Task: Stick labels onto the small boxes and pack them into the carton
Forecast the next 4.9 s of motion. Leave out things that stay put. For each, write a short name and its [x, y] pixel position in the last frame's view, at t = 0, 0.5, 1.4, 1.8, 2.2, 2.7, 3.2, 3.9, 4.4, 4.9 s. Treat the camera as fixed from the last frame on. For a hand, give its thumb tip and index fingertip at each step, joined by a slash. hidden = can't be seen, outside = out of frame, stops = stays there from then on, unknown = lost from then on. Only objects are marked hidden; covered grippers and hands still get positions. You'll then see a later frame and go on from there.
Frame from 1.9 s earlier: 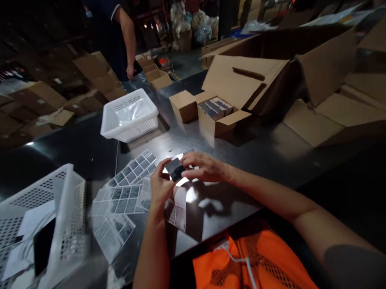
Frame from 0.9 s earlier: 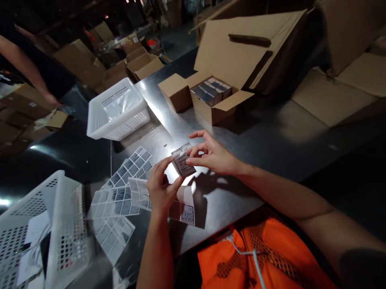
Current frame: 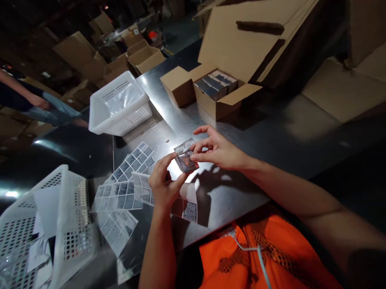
small dark box: [186, 157] [186, 158] [182, 156] [187, 155] [187, 157] [187, 157] [187, 158] [186, 158] [151, 154] [162, 156]
label sheet with white backing: [172, 200] [171, 201] [171, 201] [170, 196] [173, 198] [174, 198] [175, 198] [172, 199] [163, 194] [164, 199]
printed sticker label: [187, 159] [187, 159] [196, 152] [190, 157] [189, 160] [189, 161] [189, 161] [187, 158] hidden hidden
left hand: [188, 170]/[176, 155] [186, 169]/[175, 155] [179, 163]/[169, 153] [185, 167]/[174, 153] [188, 168]/[176, 154] [189, 169]/[177, 154] [189, 169]/[177, 153] [187, 167]/[176, 154] [159, 156]/[141, 156] [168, 159]/[154, 160]
right hand: [191, 158]/[194, 136] [191, 158]/[197, 134] [201, 146]/[219, 125] [193, 154]/[202, 132] [192, 158]/[200, 135] [192, 157]/[199, 136] [191, 158]/[199, 136] [182, 172]/[188, 138] [182, 193]/[174, 180] [184, 187]/[172, 188]

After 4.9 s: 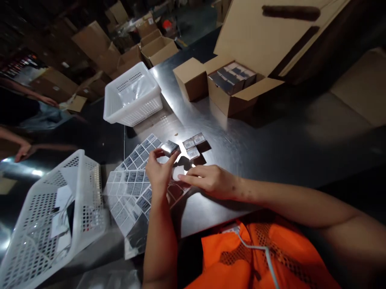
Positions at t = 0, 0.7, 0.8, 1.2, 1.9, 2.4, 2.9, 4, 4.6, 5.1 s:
small dark box: [171, 149] [173, 146] [181, 148] [198, 157] [200, 160] [200, 160] [199, 160] [198, 160] [200, 164] [197, 158]
label sheet with white backing: [171, 189] [181, 190] [181, 193] [191, 195] [192, 198] [192, 198] [192, 198] [192, 199] [195, 203] [191, 197]
printed sticker label: hidden [196, 170] [203, 148] [200, 158] [202, 160] [202, 160] [202, 160] [199, 161] [200, 165] hidden
left hand: [176, 151]/[163, 151] [177, 153]/[161, 139] [184, 157]/[170, 142] [200, 168]/[184, 154] [199, 170]/[186, 156] [199, 170]/[185, 155] [200, 170]/[186, 155] [199, 169]/[183, 155] [197, 173]/[185, 157] [197, 161]/[188, 146]
right hand: [191, 180]/[179, 179] [204, 165]/[204, 161] [206, 145]/[206, 134] [206, 153]/[209, 130] [206, 156]/[209, 132] [206, 156]/[208, 132] [206, 157]/[208, 133] [204, 155]/[208, 132] [205, 167]/[203, 136] [197, 167]/[192, 150]

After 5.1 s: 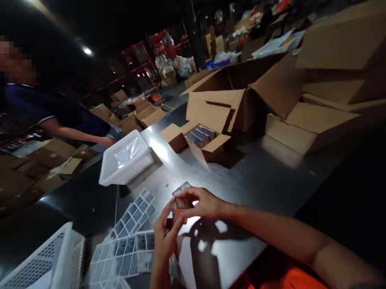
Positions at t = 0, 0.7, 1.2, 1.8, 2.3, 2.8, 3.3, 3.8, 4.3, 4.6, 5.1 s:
small dark box: [180, 209] [185, 209] [207, 136] [199, 141] hidden hidden hidden hidden hidden hidden hidden
label sheet with white backing: [181, 257] [177, 250] [169, 254] [160, 252] [160, 250] [167, 247] [170, 237] [173, 238] [174, 237] [176, 244] [179, 252]
printed sticker label: hidden hidden hidden hidden hidden hidden hidden hidden [178, 201] [178, 177] [180, 164]
left hand: [181, 212]/[174, 198] [170, 209]/[177, 200] [160, 210]/[165, 201] [157, 208]/[163, 202] [152, 210]/[157, 201] [148, 211]/[154, 209] [154, 209]/[156, 211] [162, 213]/[168, 212] [160, 207]/[163, 213] [165, 207]/[170, 213] [167, 207]/[174, 212]
right hand: [179, 219]/[176, 201] [182, 211]/[185, 199] [207, 141]/[203, 133] [199, 146]/[199, 142] [184, 180]/[178, 171] [169, 220]/[169, 219] [176, 215]/[172, 207] [181, 225]/[178, 217] [181, 204]/[184, 199] [178, 174]/[181, 171] [192, 191]/[181, 167]

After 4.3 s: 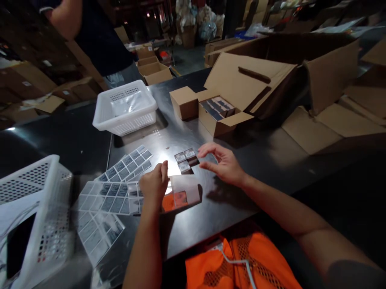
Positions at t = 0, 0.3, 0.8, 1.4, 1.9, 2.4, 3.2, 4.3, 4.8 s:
small dark box: [189, 154] [189, 154] [193, 154] [184, 169] [193, 171] [193, 170] [192, 171] [164, 158] [162, 158]
label sheet with white backing: [172, 193] [173, 199] [178, 205] [188, 211] [193, 207] [194, 205] [196, 203] [176, 194] [175, 193]
printed sticker label: [194, 161] [192, 141] [193, 131] [195, 149] [195, 170] [195, 170] [193, 171] hidden hidden
left hand: [163, 165]/[164, 171] [169, 166]/[171, 173] [174, 166]/[178, 173] [188, 177]/[178, 161] [195, 179]/[185, 162] [194, 179]/[186, 162] [195, 180]/[186, 162] [169, 162]/[154, 157] [166, 161]/[151, 159]
right hand: [198, 165]/[200, 162] [195, 138]/[195, 136] [198, 159]/[194, 133] [200, 167]/[199, 156] [199, 166]/[196, 149] [198, 167]/[200, 148] [197, 167]/[201, 148] [185, 192]/[180, 184] [183, 191]/[187, 192]

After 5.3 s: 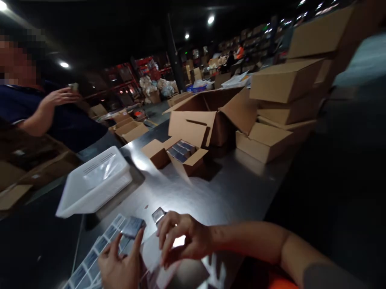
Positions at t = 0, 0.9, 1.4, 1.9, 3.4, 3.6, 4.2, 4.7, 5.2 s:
small dark box: [133, 227] [164, 233] [162, 233] [162, 233] [187, 150] [187, 148] hidden hidden hidden
label sheet with white backing: [158, 265] outside outside outside [160, 279] [160, 270] [154, 256] [168, 259] [168, 258]
left hand: [139, 232]/[125, 232] [165, 248]/[156, 223] [166, 246]/[156, 222] [165, 246]/[156, 222] [148, 230]/[144, 221] [144, 231]/[140, 221] [126, 235]/[128, 227] [133, 237]/[140, 231] [135, 236]/[139, 230]
right hand: [158, 277]/[160, 260] [165, 225]/[164, 200] [164, 226]/[165, 201] [164, 225]/[165, 201] [190, 155]/[184, 151] [189, 156]/[182, 149] [156, 239]/[149, 233] [160, 251]/[153, 239] [162, 246]/[159, 243]

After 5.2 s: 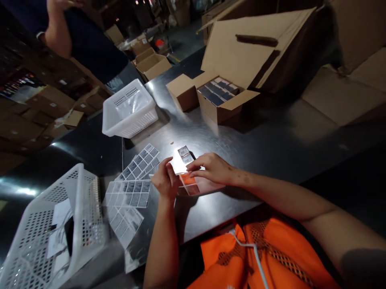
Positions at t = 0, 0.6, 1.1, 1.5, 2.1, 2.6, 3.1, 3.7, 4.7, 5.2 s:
small dark box: [188, 159] [188, 159] [186, 155] [180, 166] [192, 165] [193, 166] [193, 160] [192, 163] stops
label sheet with white backing: [194, 184] [194, 195] [199, 199] [205, 203] [207, 198] [212, 202] [213, 195] [212, 199] stops
printed sticker label: hidden [189, 137] [208, 134] [190, 152] [192, 164] [192, 165] [194, 159] [193, 163] [193, 166] [193, 166]
left hand: [167, 162]/[169, 159] [178, 161]/[178, 165] unknown
right hand: [189, 175]/[186, 172] [193, 150]/[198, 138] [191, 162]/[208, 144] [194, 171]/[202, 157] [195, 160]/[199, 143] [193, 158]/[200, 143] [196, 151]/[202, 140] [196, 156]/[200, 143] [195, 162]/[199, 145] [195, 162]/[199, 145]

